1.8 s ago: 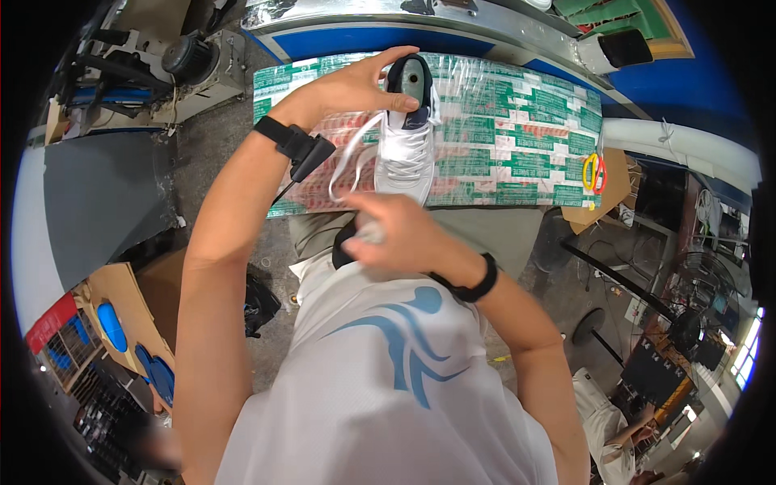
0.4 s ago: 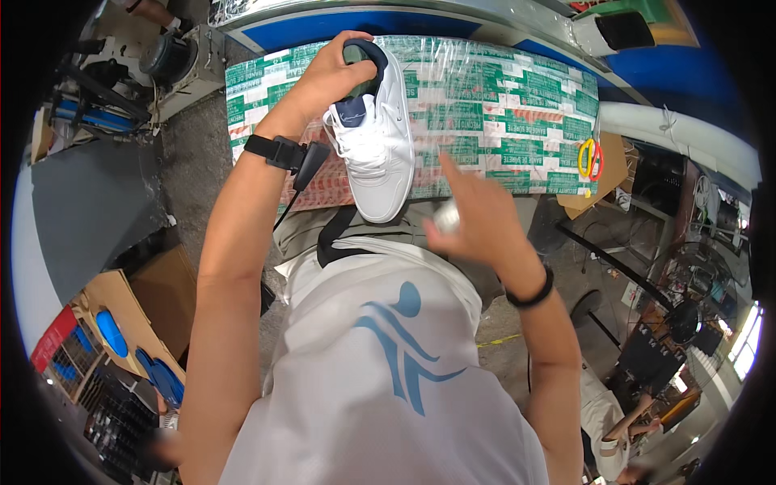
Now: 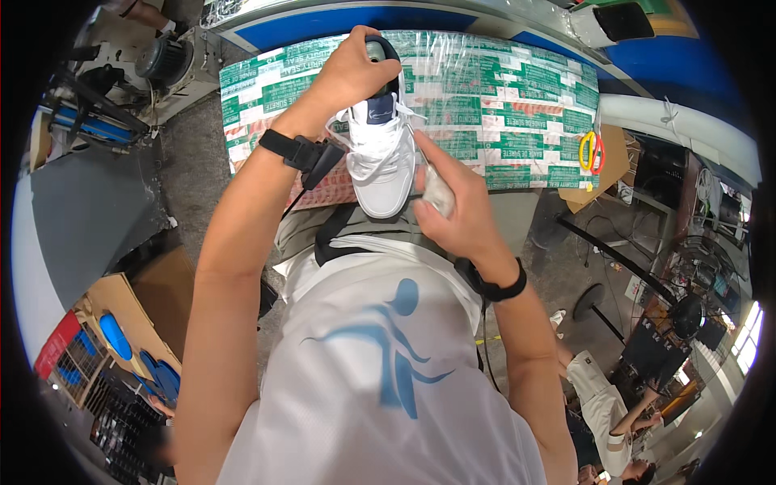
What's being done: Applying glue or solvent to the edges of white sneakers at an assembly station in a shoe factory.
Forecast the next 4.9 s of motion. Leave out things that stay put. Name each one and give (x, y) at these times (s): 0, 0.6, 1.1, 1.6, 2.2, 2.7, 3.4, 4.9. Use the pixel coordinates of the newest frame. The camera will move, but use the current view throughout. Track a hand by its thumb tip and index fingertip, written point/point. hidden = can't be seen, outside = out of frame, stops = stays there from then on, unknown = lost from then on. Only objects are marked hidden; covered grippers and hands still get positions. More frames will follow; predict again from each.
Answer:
white sneaker with navy collar: (381, 136) (378, 136) (375, 137) (381, 134) (376, 132) (380, 137) (329, 112) hidden
white cloth wad: (436, 194) (386, 221) (401, 243) (370, 224) (407, 210) (407, 233) (403, 156) (427, 141)
left hand: (398, 66)/(375, 36) (400, 66)/(376, 38) (396, 64)/(374, 37) (401, 66)/(372, 36) (394, 62)/(368, 32) (396, 69)/(376, 41) (305, 102)/(288, 88) outside
right hand: (411, 213)/(415, 141) (364, 227)/(382, 141) (380, 252)/(386, 170) (354, 234)/(369, 156) (393, 217)/(402, 144) (394, 235)/(403, 165) (389, 159)/(398, 124) (414, 141)/(431, 122)

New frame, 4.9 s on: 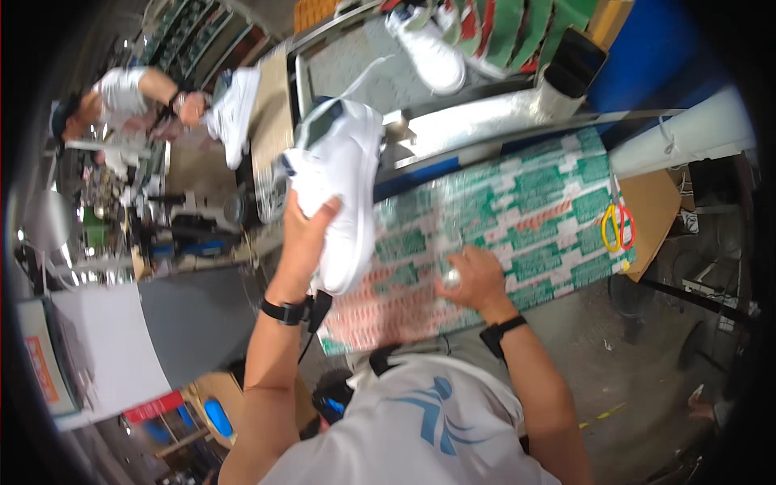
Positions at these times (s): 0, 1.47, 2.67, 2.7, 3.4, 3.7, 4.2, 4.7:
white sneaker with navy collar: (339, 188) (415, 278) stops
white cloth wad: (451, 278) (430, 331) (441, 332) (442, 331) (439, 328) (435, 337) (415, 346) (437, 373)
left hand: (336, 197)/(324, 173) (400, 229)/(396, 200) (406, 216)/(393, 196) (406, 216)/(393, 196) (408, 216)/(392, 196) stops
right hand: (441, 280)/(451, 261) (406, 350)/(409, 296) (424, 341)/(426, 286) (424, 341)/(426, 286) (430, 333)/(420, 280) (428, 342)/(420, 289) (406, 350)/(399, 294) (423, 380)/(413, 325)

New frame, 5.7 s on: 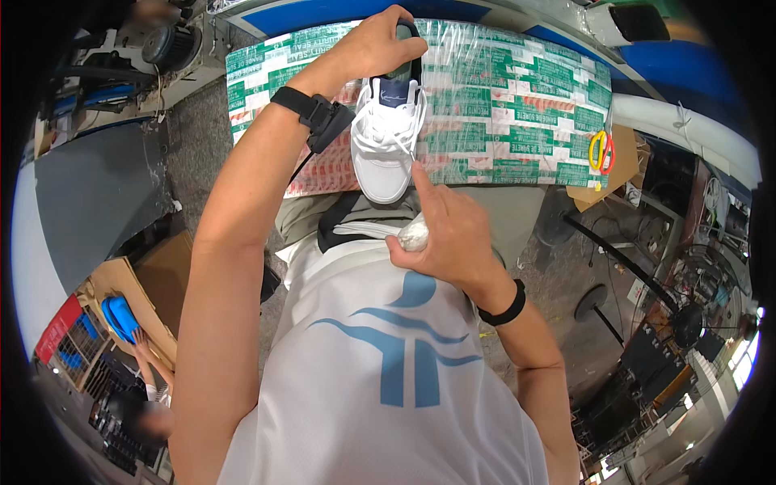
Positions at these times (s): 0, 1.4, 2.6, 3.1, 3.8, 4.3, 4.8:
white sneaker with navy collar: (388, 124) (309, 71) outside outside hidden hidden hidden
white sneaker with navy collar: hidden outside hidden (399, 93) (387, 124) (392, 128) (392, 131)
white cloth wad: (413, 235) (454, 132) (427, 141) (458, 121) (397, 189) (389, 220) (442, 220)
left hand: (421, 45)/(408, 23) (304, 62)/(265, 45) unknown
right hand: (393, 236)/(416, 159) (441, 125)/(450, 96) (415, 142)/(436, 125) (435, 123)/(466, 81) (380, 193)/(386, 121) (363, 241)/(362, 164) (419, 228)/(430, 148)

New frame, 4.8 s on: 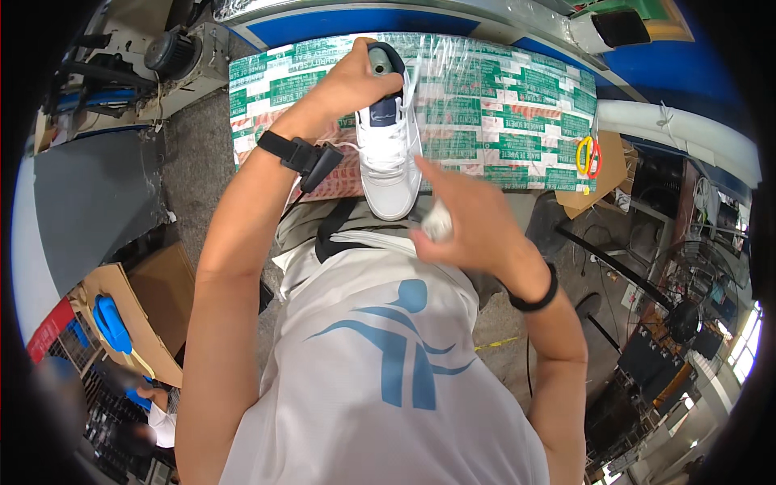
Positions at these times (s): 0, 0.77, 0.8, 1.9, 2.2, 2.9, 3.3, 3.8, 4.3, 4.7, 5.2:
white cloth wad: (436, 223) (433, 218) (434, 230) (463, 208) (471, 253) (457, 202) (440, 206) (402, 214) (420, 262) (388, 226) (430, 229)
left hand: (401, 83)/(381, 56) (405, 85)/(379, 51) (405, 85)/(381, 52) (408, 94)/(382, 56) stops
right hand: (415, 232)/(424, 155) (412, 235)/(425, 161) (409, 244)/(424, 168) (445, 216)/(455, 148) (446, 276)/(437, 201) (442, 222)/(450, 161) (421, 223)/(427, 154) (380, 234)/(393, 154) (395, 274)/(400, 195) (372, 234)/(381, 160) (403, 240)/(411, 169)

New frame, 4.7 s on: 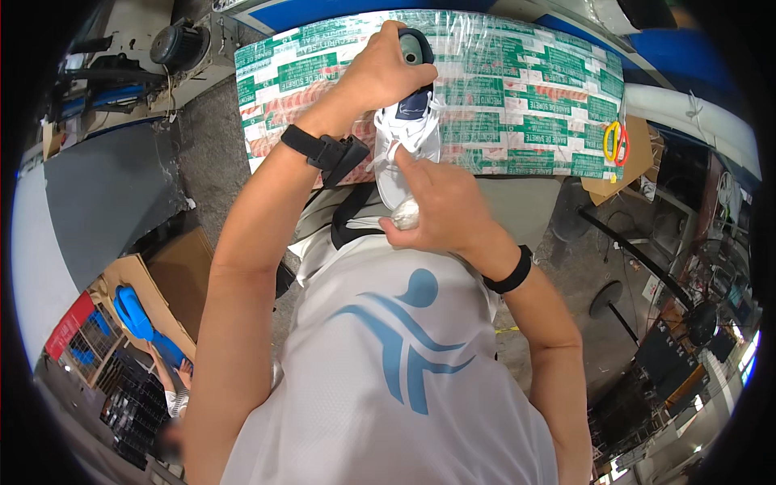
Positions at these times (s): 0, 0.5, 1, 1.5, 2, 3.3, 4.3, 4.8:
white sneaker with navy collar: (406, 131) (406, 135) (405, 132) (409, 133) (373, 121) outside hidden hidden
white sneaker with navy collar: hidden hidden hidden hidden outside outside (396, 98) (386, 99)
white cloth wad: (405, 215) (450, 217) (431, 216) (428, 222) (422, 164) (445, 121) (489, 112) (394, 158)
left hand: (433, 75)/(398, 32) (428, 75)/(397, 37) (426, 74)/(396, 35) (427, 75)/(398, 36) (326, 98)/(325, 94) outside (330, 96)/(323, 106) (412, 42)/outside
right hand: (389, 222)/(396, 146) (422, 229)/(428, 154) (414, 226)/(430, 197) (412, 229)/(429, 203) (395, 173)/(410, 132) (431, 122)/(457, 113) (459, 115)/(491, 78) (378, 162)/(395, 87)

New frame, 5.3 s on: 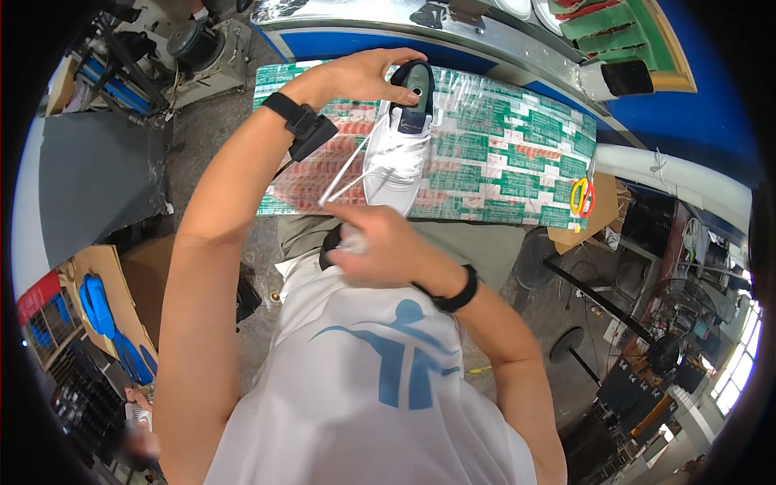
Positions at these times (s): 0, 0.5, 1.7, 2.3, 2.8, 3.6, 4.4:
white cloth wad: (353, 241) (432, 216) (433, 205) (426, 207) (406, 236) (390, 228) (421, 223)
left hand: (410, 100)/(425, 62) (421, 92)/(414, 61) (414, 92)/(411, 64) (416, 92)/(410, 64) (425, 94)/(410, 62) (428, 96)/(416, 64) (418, 95)/(413, 66)
right hand: (343, 258)/(333, 197) (416, 221)/(437, 151) (410, 213)/(429, 153) (403, 216)/(428, 150) (387, 241)/(413, 167) (373, 230)/(398, 163) (403, 228)/(410, 192)

